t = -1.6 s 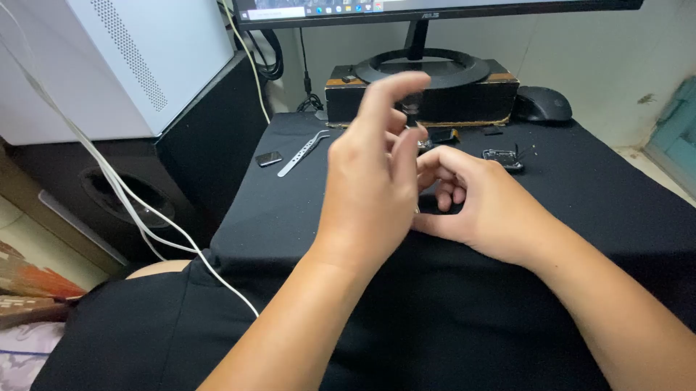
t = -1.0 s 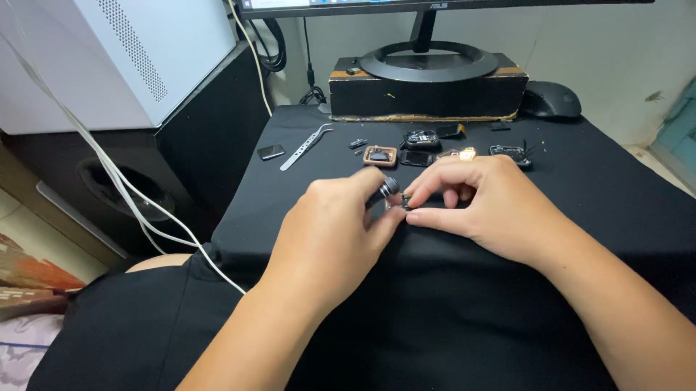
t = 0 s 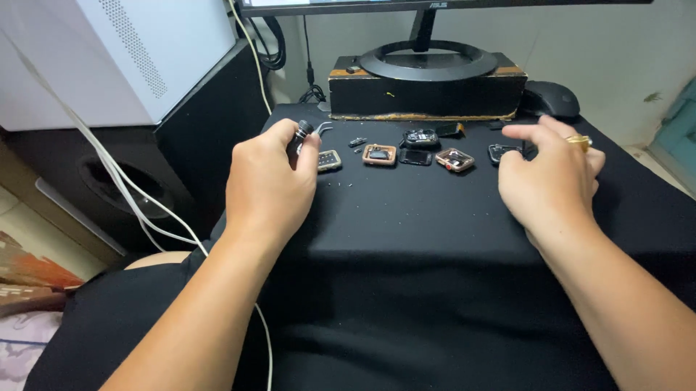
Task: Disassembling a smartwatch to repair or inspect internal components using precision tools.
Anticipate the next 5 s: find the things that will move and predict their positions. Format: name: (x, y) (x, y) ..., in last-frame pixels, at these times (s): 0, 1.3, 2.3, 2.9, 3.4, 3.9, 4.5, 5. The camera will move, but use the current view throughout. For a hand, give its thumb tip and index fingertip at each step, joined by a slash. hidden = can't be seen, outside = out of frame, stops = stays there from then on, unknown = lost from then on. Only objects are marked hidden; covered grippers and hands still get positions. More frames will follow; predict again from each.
black precision screwdriver: (297, 142) (289, 140) (264, 147) (277, 144) (342, 137) (352, 146) (356, 150) (360, 151)
dark gray smartwatch case: (503, 154) (407, 191) stops
left hand: (313, 138)/(306, 160) (306, 130)/(313, 162) (237, 101)/(273, 132) (278, 115)/(290, 145) (337, 101)/(349, 129) (352, 112)/(364, 139) (357, 113)/(368, 138) (362, 116)/(371, 138)
right hand: (521, 162)/(500, 134) (416, 208)/(401, 179) (411, 203)/(397, 176) (410, 200)/(397, 178) (410, 195)/(404, 170) (409, 199)/(405, 185) (410, 199)/(408, 195) (409, 200)/(409, 200)

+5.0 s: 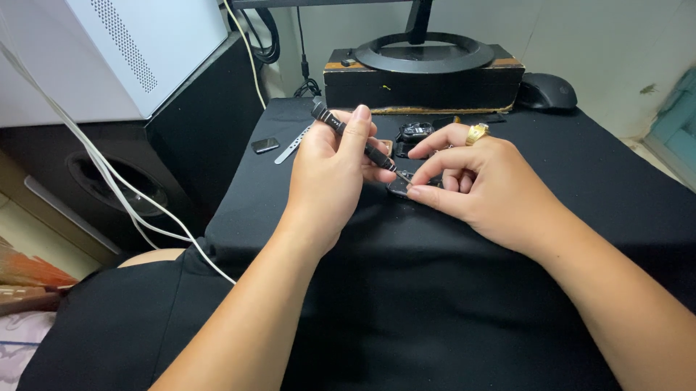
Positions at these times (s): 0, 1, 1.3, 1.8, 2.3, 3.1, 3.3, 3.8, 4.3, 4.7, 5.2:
black precision screwdriver: (360, 144) (363, 142) (365, 144) (366, 146) (367, 148) (354, 142) (354, 141) (354, 134) stops
left hand: (362, 108)/(372, 132) (371, 111)/(376, 130) (371, 111)/(378, 133) (376, 122)/(381, 132) (375, 129)/(385, 134) (353, 112)/(361, 121) (351, 124)/(357, 117) (356, 122)/(352, 106) (352, 133)/(352, 109) (363, 125)/(354, 104) (362, 125)/(356, 106)
right hand: (411, 195)/(411, 195) (411, 195)/(415, 197) (411, 195)/(418, 199) (412, 196)/(421, 200) (411, 194)/(421, 201) (411, 209)/(411, 163) (413, 207)/(411, 163) (412, 208)/(412, 166) stops

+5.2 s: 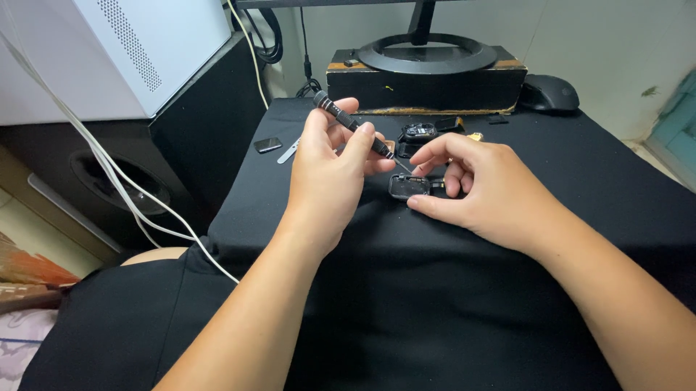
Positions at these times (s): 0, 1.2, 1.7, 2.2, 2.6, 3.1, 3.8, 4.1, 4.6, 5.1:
black precision screwdriver: (360, 130) (368, 116) (369, 116) (383, 117) stops
left hand: (365, 125)/(359, 106) (377, 128)/(348, 63) (379, 128)/(351, 64) (391, 128)/(379, 66) (394, 120)/(375, 70) (374, 120)/(374, 68) (388, 119)/(376, 70) (377, 123)/(372, 71) (378, 118)/(368, 72) (375, 119)/(374, 69)
right hand: (414, 206)/(412, 170) (416, 209)/(423, 168) (416, 208)/(422, 168) (415, 207)/(423, 168) (415, 210)/(418, 178) (413, 212)/(418, 184) stops

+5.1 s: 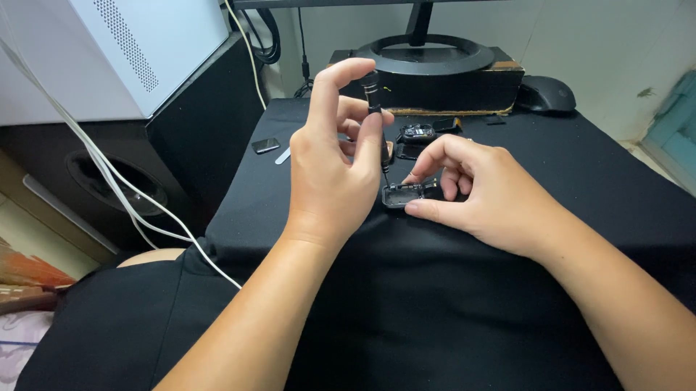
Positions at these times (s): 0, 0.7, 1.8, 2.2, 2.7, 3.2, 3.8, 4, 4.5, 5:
left hand: (372, 120)/(370, 71) (384, 119)/(377, 73) (390, 126)/(378, 75) (387, 128)/(377, 75) (376, 125)/(380, 71) (401, 137)/(392, 70) (397, 146)/(381, 69) (390, 146)/(386, 68) (393, 136)/(382, 72) (383, 139)/(380, 67)

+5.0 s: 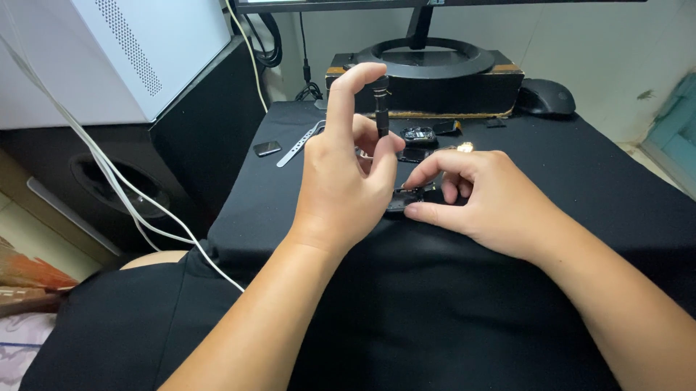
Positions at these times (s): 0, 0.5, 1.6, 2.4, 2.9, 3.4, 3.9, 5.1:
black precision screwdriver: (383, 126) (385, 127) (330, 96) (283, 126) (364, 111) (385, 121) stops
left hand: (383, 142)/(380, 72) (402, 140)/(385, 76) (352, 110)/(328, 46) (288, 137)/(257, 90) (360, 103)/(330, 48) (385, 115)/(357, 58) (385, 119)/(358, 62) (391, 121)/(364, 66)
right hand: (410, 216)/(407, 195) (409, 216)/(407, 196) (405, 213)/(388, 198) (411, 199)/(397, 187) (420, 182)/(412, 174) (419, 187)/(417, 189) (418, 189)/(421, 192) (415, 194)/(420, 191)

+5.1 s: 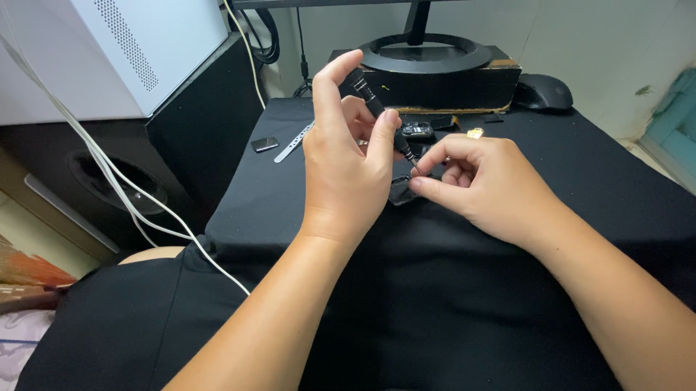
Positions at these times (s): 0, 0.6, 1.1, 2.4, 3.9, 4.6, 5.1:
black precision screwdriver: (384, 117) (368, 111) (354, 116) (366, 117) (375, 116) (378, 117) (380, 119)
left hand: (388, 115)/(360, 58) (370, 105)/(336, 58) (353, 111)/(320, 58) (372, 127)/(357, 67) (385, 109)/(376, 73) (387, 112)/(380, 71) (372, 112)/(384, 64)
right hand: (413, 188)/(418, 185) (413, 208)/(409, 167) (412, 210)/(406, 166) (411, 208)/(411, 172) (409, 206)/(404, 191) stops

